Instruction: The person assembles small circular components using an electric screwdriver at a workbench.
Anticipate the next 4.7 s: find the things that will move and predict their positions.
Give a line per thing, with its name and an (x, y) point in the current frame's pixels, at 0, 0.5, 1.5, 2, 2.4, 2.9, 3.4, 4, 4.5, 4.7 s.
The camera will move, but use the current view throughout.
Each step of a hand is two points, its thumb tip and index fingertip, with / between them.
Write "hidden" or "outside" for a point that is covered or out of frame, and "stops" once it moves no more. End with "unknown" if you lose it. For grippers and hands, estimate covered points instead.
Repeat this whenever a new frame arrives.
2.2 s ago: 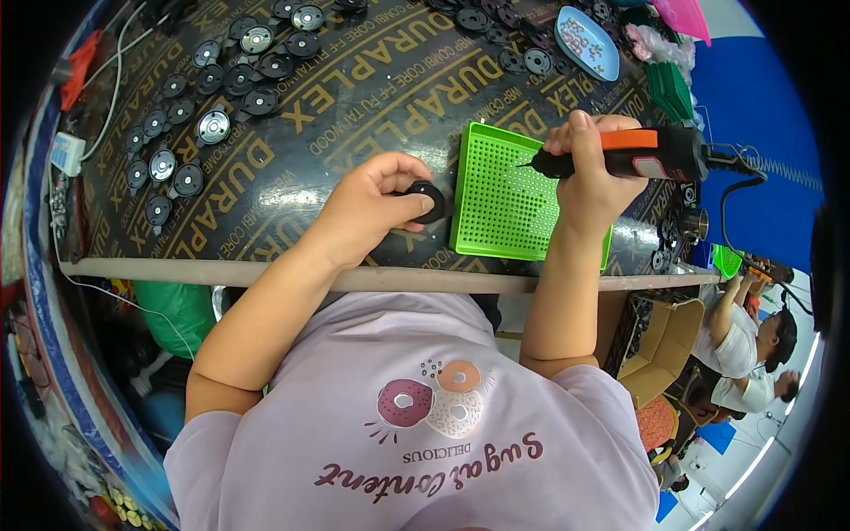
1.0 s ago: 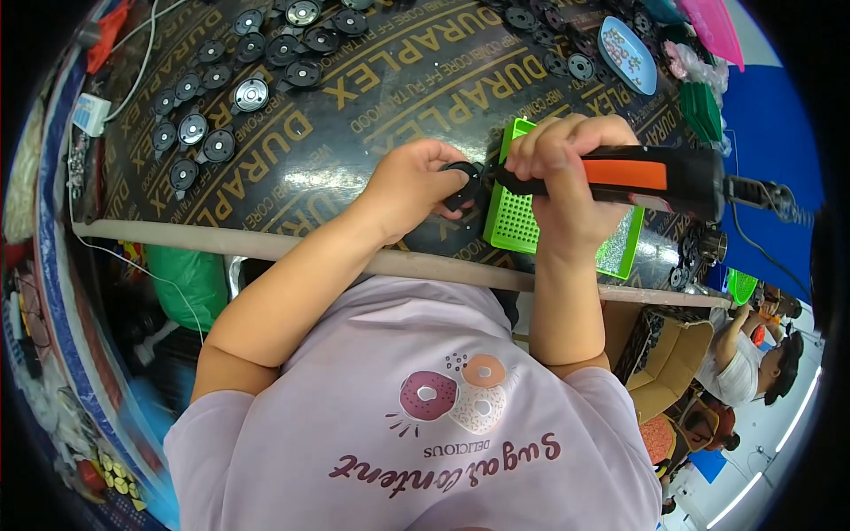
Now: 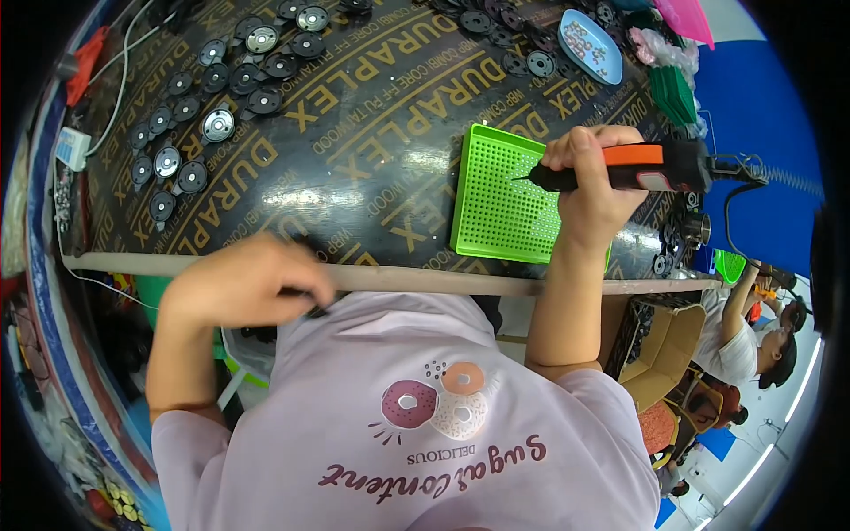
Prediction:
black and orange electric screwdriver: (624, 166) (614, 166) (649, 207) (609, 193) (553, 184) (537, 186) (630, 168) (615, 166) (593, 178) (575, 174)
black round plastic component: (355, 4) (355, 4) (370, 4) (413, 193) (411, 196) (411, 196) (413, 198) (419, 194) stops
left hand: (308, 306)/(326, 301) (255, 330)/(253, 330) (371, 11)/outside (428, 199)/(427, 175) (427, 199)/(428, 175) (428, 202)/(430, 179) (423, 202)/(421, 174) (421, 194)/(427, 172) (424, 190)/(432, 174) (425, 188)/(433, 174)
right hand: (570, 130)/(596, 139) (555, 133)/(582, 140) (629, 188)/(635, 178) (573, 167)/(589, 153) (452, 165)/(499, 152) (439, 171)/(476, 164) (580, 125)/(605, 138) (564, 130)/(589, 135) (529, 146)/(565, 140) (472, 150)/(525, 138)

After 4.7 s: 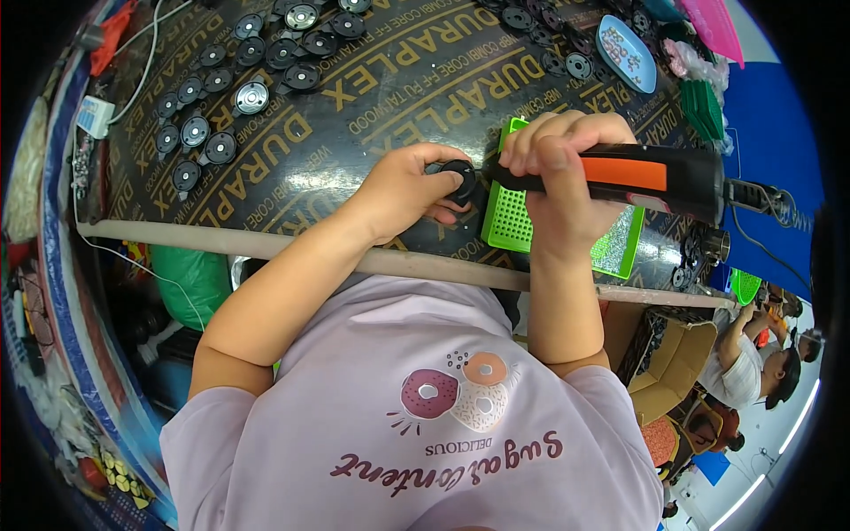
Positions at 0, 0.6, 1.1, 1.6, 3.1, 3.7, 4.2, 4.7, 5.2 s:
black and orange electric screwdriver: (616, 177) (593, 195) (659, 179) (648, 176) (590, 202) (669, 145) (657, 143) stops
black round plastic component: (456, 181) (456, 181) (443, 190) (442, 184) (447, 181) (312, 286) hidden hidden hidden
left hand: (460, 178)/(468, 165) (461, 180)/(468, 164) (448, 191)/(455, 166) (449, 182)/(454, 164) (455, 174)/(459, 165) (320, 297)/(338, 284) (265, 290)/(272, 284) stops
right hand: (519, 142)/(571, 136) (488, 162)/(531, 161) (609, 144)/(634, 157) (600, 139)/(625, 150) (496, 165)/(533, 168) (624, 107)/(636, 123) (610, 109)/(621, 123) (606, 107)/(616, 123) (601, 109)/(613, 122)

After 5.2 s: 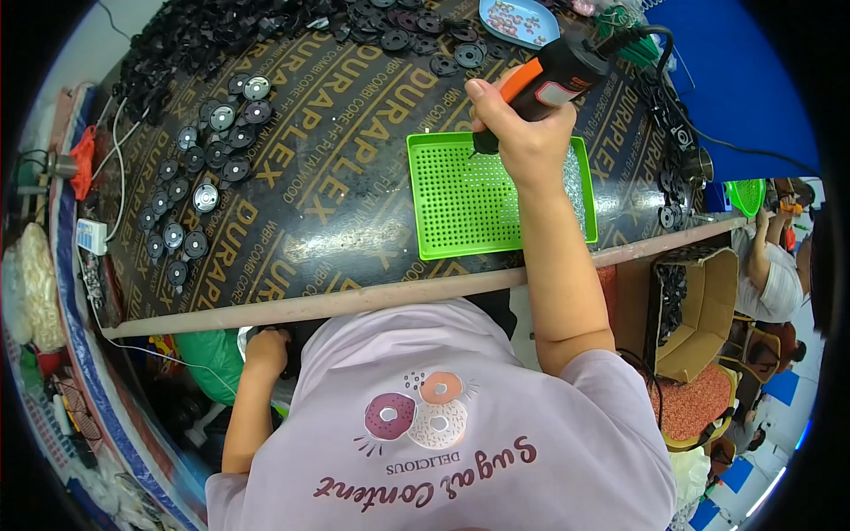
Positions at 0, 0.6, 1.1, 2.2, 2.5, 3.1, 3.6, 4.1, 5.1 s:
black and orange electric screwdriver: (539, 90) (539, 102) (535, 107) (523, 106) (524, 99) (515, 131) (458, 161) (448, 166) (558, 125)
black round plastic component: (256, 88) (256, 88) (256, 88) (294, 63) (371, 194) (377, 204) (380, 212) (379, 212) (388, 220)
left hand: (278, 348)/(285, 343) (284, 352)/(285, 351) (245, 94)/(239, 89) (299, 78)/(299, 64) (381, 192)/(378, 172) (387, 207)/(382, 183) (385, 208)/(383, 186) (384, 208)/(385, 186) (388, 217)/(389, 189)
right hand: (467, 90)/(489, 95) (487, 94)/(510, 96) (479, 104)/(505, 98) (463, 113)/(491, 109) (467, 104)/(492, 102) (455, 113)/(480, 109) (372, 164)/(408, 147) (362, 178)/(393, 158) (494, 105)/(514, 114)

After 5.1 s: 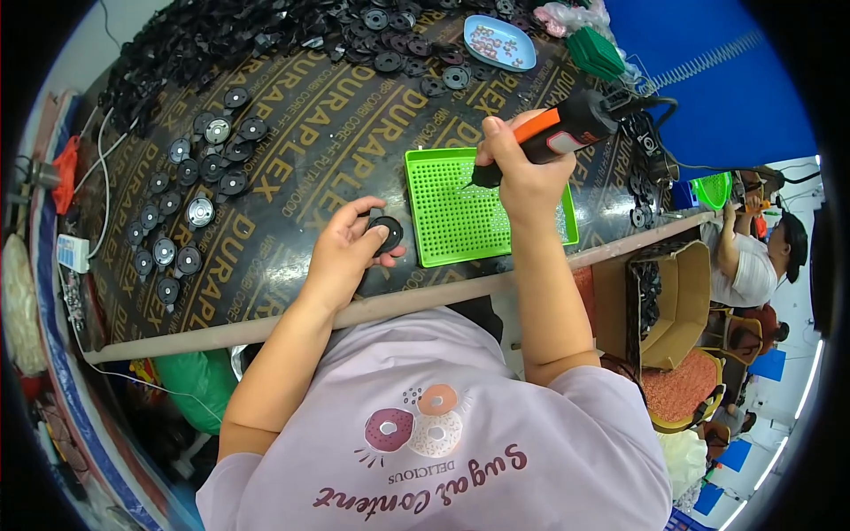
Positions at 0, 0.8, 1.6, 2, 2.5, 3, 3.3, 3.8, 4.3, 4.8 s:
black and orange electric screwdriver: (545, 139) (534, 142) (465, 176) (461, 188) (540, 137) (534, 139) (551, 146) (483, 189) (463, 202) (551, 169)
black round plastic component: (384, 234) (384, 238) (393, 232) (391, 232) (367, 243) (380, 243) (388, 242) (394, 238) (391, 236) (362, 265)
left hand: (384, 230)/(382, 205) (384, 232)/(385, 209) (392, 227)/(392, 210) (395, 229)/(394, 209) (372, 242)/(375, 217) (386, 244)/(385, 217) (393, 241)/(392, 221) (396, 235)/(399, 223) (395, 236)/(400, 230) (369, 275)/(373, 261)
right hand: (488, 123)/(506, 130) (482, 127)/(502, 133) (376, 191)/(412, 173) (379, 197)/(407, 184) (481, 126)/(500, 128) (479, 130)/(494, 132) (499, 127)/(517, 132) (390, 197)/(430, 178) (379, 215)/(408, 201) (478, 165)/(505, 150)

